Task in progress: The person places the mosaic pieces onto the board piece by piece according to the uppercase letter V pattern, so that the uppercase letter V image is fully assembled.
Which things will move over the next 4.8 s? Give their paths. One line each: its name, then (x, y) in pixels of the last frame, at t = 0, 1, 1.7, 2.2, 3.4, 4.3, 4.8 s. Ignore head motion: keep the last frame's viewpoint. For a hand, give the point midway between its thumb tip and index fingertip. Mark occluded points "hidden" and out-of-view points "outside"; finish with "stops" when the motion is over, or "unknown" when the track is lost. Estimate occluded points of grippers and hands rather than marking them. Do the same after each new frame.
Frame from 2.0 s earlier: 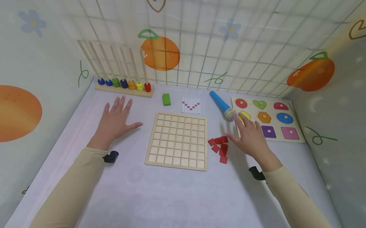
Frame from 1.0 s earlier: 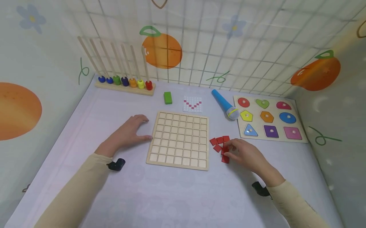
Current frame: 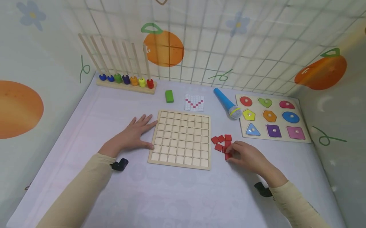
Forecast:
red square mosaic tile: (228, 157) (228, 156) (226, 155) (216, 150) (191, 147) (181, 152) (181, 152)
right hand: (226, 158) (226, 158) (224, 155) (214, 149) (190, 147) (181, 152) (179, 153)

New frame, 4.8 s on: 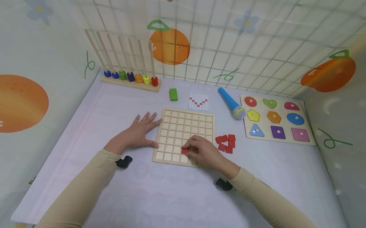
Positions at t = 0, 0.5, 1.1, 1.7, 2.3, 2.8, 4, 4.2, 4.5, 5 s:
red square mosaic tile: (222, 148) (222, 148) (222, 148) hidden hidden (221, 147) (221, 147) (221, 147) (220, 147) (215, 144)
right hand: (183, 152) (183, 152) (188, 151) (201, 147) (217, 144) (219, 148) (218, 148) (219, 148) (219, 146) (213, 143)

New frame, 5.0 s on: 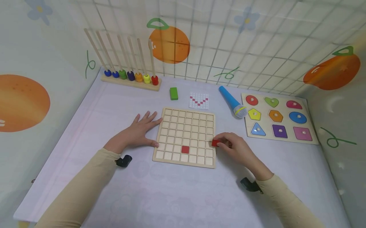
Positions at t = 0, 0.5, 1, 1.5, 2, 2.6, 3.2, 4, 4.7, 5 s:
red square mosaic tile: (215, 143) (202, 141) (187, 141) (182, 141) (178, 141) stops
right hand: (213, 142) (201, 141) (187, 140) (180, 140) (177, 141) (176, 141) (176, 141) (182, 141) (196, 141) (207, 140)

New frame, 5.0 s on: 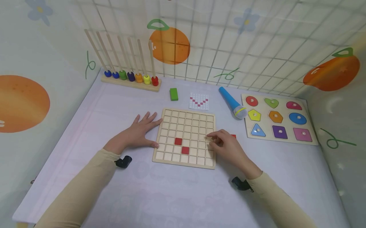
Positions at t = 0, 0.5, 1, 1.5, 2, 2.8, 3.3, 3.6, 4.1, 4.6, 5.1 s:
red square mosaic tile: (219, 139) (219, 139) (219, 140) (220, 140) (221, 141) (220, 139) (215, 137) (210, 137) (201, 135) (187, 135) (178, 133)
right hand: (207, 140) (217, 139) (217, 140) (219, 141) (219, 141) (218, 139) (214, 136) (209, 136) (200, 134) (185, 135) (177, 133)

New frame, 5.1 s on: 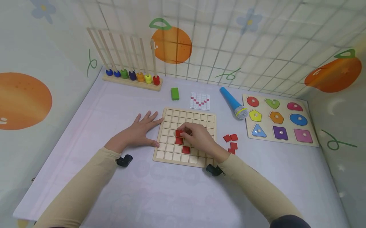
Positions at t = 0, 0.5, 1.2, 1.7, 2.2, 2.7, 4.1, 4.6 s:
right hand: (178, 133) (173, 133) (172, 133) (171, 133) (171, 133) (174, 131) (202, 140) (217, 140)

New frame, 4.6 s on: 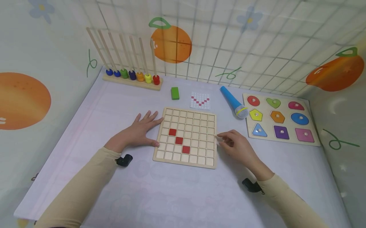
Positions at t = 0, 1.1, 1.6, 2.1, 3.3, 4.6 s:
red square mosaic tile: hidden (223, 140) (223, 140) (223, 140) (210, 136) (183, 132)
right hand: (217, 140) (222, 140) (223, 140) (222, 140) (210, 135) (182, 131)

